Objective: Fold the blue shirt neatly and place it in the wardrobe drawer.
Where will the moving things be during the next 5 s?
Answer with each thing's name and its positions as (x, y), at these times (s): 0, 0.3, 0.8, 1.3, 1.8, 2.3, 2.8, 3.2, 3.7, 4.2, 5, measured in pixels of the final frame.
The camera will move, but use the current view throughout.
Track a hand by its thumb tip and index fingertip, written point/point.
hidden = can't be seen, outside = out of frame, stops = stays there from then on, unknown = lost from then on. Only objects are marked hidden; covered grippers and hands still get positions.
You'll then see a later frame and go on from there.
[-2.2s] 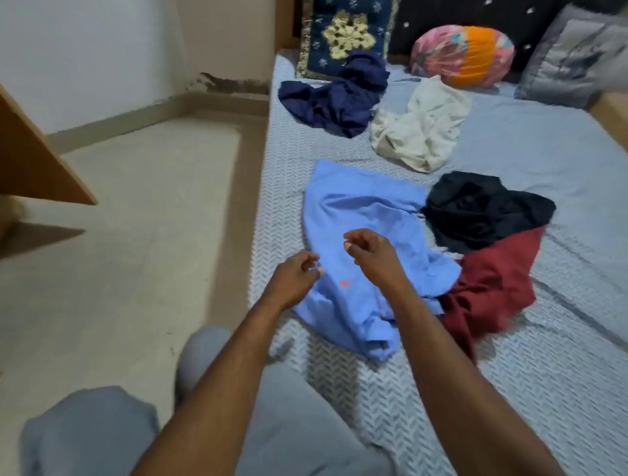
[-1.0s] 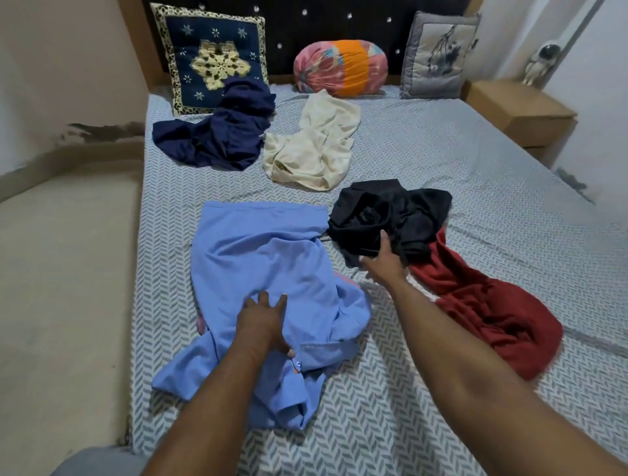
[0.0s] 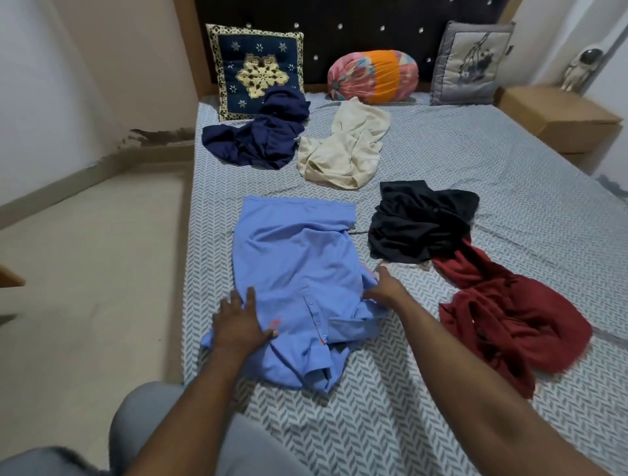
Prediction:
light blue polo shirt: (297, 282) (302, 287) (246, 282) (283, 265) (296, 276) (313, 257) (294, 282) (296, 279) (301, 286) (300, 291) (304, 306)
left hand: (277, 329)/(249, 287) (248, 316)/(247, 328) (112, 278)/(134, 284) (277, 146)/(290, 163) (293, 348)/(282, 312) (238, 271)/(242, 263) (240, 351)/(235, 316) (200, 331)/(204, 306) (211, 328)/(217, 315) (187, 333)/(186, 327) (194, 362)/(184, 356)
right hand: (361, 295)/(378, 278) (386, 285)/(396, 268) (298, 329)/(293, 336) (344, 260)/(328, 244) (364, 277)/(358, 277) (426, 251)/(420, 252) (327, 322)/(336, 318) (341, 303)/(346, 301) (394, 331)/(378, 331) (356, 343)/(351, 338) (363, 373)/(369, 371)

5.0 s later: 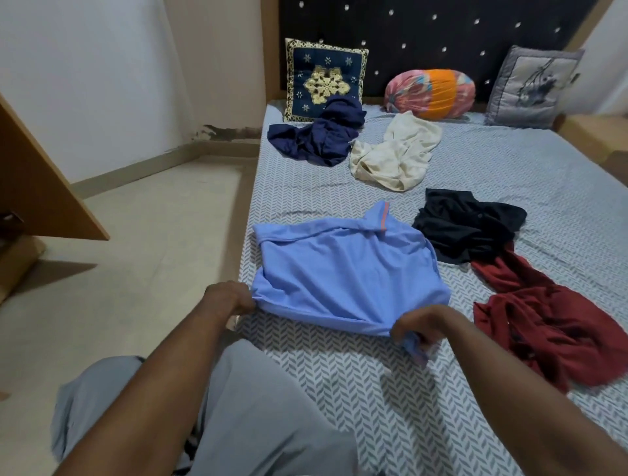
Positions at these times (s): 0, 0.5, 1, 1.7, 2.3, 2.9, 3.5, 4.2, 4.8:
light blue polo shirt: (348, 275) (347, 177) (344, 111) (337, 227) (341, 278) (346, 279) (351, 280) (351, 279) (351, 272)
black garment: (467, 224) (467, 224) (467, 224) (467, 224) (467, 224) (467, 224) (467, 224) (475, 209) (483, 215)
left hand: (249, 308)/(239, 305) (275, 119)/(276, 123) (256, 133)/(254, 125) (264, 282)/(266, 269) (259, 334)/(251, 309) (321, 314)/(317, 287) (340, 284)/(330, 260) (340, 276)/(345, 227) (340, 277)/(343, 227)
right hand: (394, 347)/(400, 346) (417, 146)/(406, 143) (418, 139)/(431, 120) (426, 270)/(425, 265) (458, 354)/(462, 360) (444, 330)/(464, 327) (471, 299)/(473, 304) (447, 211)/(471, 201) (446, 238)/(449, 239)

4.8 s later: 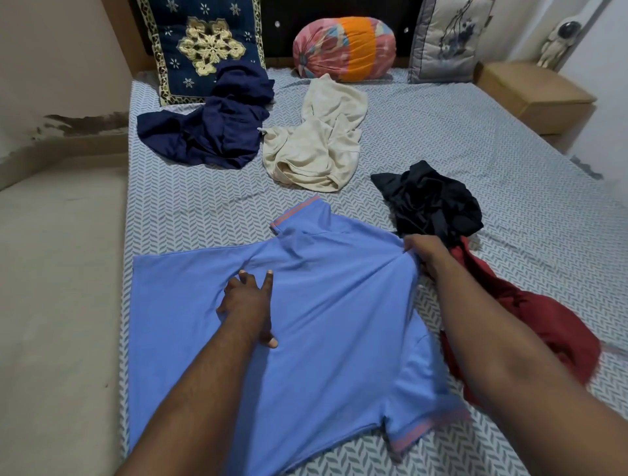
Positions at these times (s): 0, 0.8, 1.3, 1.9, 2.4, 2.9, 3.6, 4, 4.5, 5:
light blue polo shirt: (289, 329) (290, 333) (294, 348) (298, 370) (292, 347) (292, 338) (290, 333) (289, 330) (289, 335) (295, 348)
left hand: (276, 346)/(268, 268) (275, 344)/(251, 289) (283, 440)/(261, 403) outside/(202, 469) (231, 381)/(229, 351) (256, 329)/(246, 262) (257, 327)/(244, 256) (258, 330)/(244, 256) (251, 359)/(237, 327) outside/(221, 454)
right hand: (399, 255)/(401, 253) (436, 297)/(443, 306) (425, 387)/(437, 378) (468, 403)/(464, 402) (433, 305)/(430, 306) (381, 251)/(384, 251) (330, 224)/(350, 214) (339, 207)/(342, 194) (413, 322)/(425, 331) (418, 379)/(429, 372)

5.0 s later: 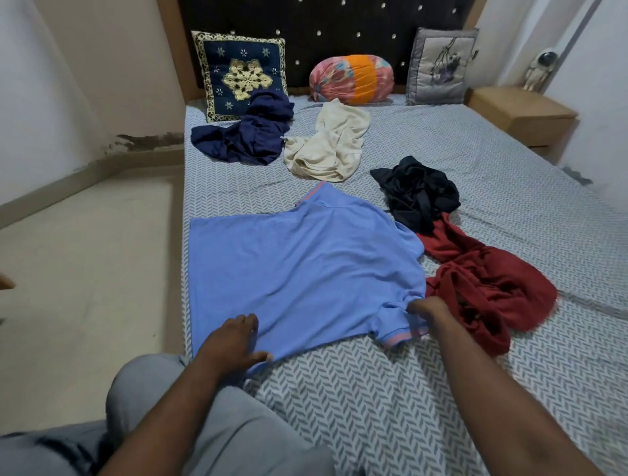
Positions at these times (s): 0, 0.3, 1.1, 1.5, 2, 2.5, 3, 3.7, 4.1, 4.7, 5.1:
light blue polo shirt: (306, 275) (307, 276) (308, 282) (305, 271) (299, 252) stops
left hand: (270, 360)/(253, 333) (232, 372)/(234, 345) (216, 373)/(215, 350) (200, 359)/(197, 347) (197, 286)/(194, 281) (290, 303)/(278, 279) (297, 310)/(278, 278) (299, 309)/(272, 274) (261, 302)/(247, 295) (261, 295)/(249, 280) (267, 298)/(257, 287)
right hand: (403, 310)/(414, 310) (402, 319)/(412, 309) (373, 344)/(370, 333) (380, 308)/(384, 310) (354, 252)/(353, 253) (353, 301)/(370, 278) (397, 208)/(398, 197) (413, 257)/(417, 254) (341, 253)/(337, 239) (335, 268)/(346, 272) (406, 253)/(409, 253)

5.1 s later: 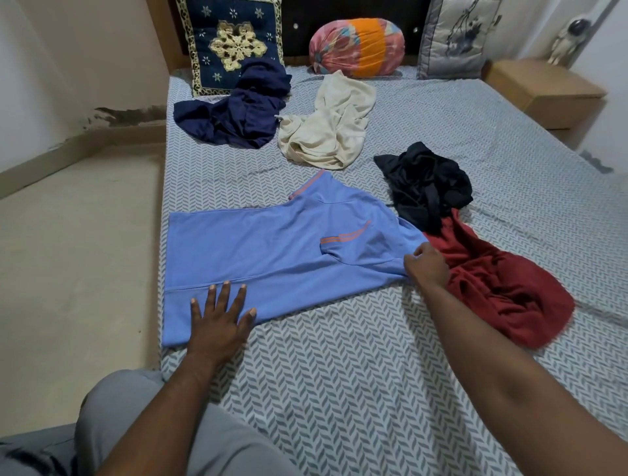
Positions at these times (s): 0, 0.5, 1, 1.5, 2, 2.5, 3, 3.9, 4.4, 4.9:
light blue polo shirt: (294, 257) (295, 257) (296, 256) (296, 256) (296, 254) (292, 263) (297, 268) stops
left hand: (252, 311)/(242, 295) (248, 311)/(238, 282) (247, 312)/(238, 284) (250, 309)/(239, 298) (215, 274)/(205, 267) (182, 222)/(181, 214) (154, 253)/(165, 253) (245, 270)/(229, 250) (226, 267)/(209, 249) (218, 267)/(204, 260)
right hand: (409, 259)/(414, 258) (397, 255)/(396, 256) (387, 248)/(393, 249) (391, 248)/(399, 242) (329, 224)/(326, 219) (305, 200)/(302, 195) (340, 223)/(339, 219) (334, 219)/(343, 204) (388, 237)/(412, 236) (381, 214)/(381, 227)

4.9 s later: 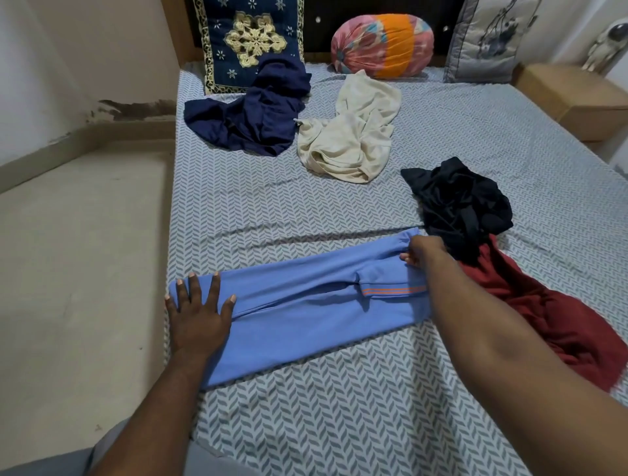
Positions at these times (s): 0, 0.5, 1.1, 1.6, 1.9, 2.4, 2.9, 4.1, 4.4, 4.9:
left hand: (233, 299)/(216, 287) (232, 299)/(210, 277) (266, 324)/(241, 295) (200, 350)/(161, 328) (188, 371)/(166, 363) (179, 376)/(170, 367) (183, 376)/(169, 367) (186, 374)/(163, 365) (183, 375)/(163, 366) (189, 370)/(181, 356)
right hand: (411, 238)/(410, 252) (392, 258)/(393, 252) (446, 306)/(451, 302) (332, 284)/(331, 273) (226, 298)/(238, 294) (211, 282)/(208, 278) (196, 283)/(191, 275) (313, 274)/(321, 264) (284, 275)/(288, 267) (162, 315)/(179, 281)

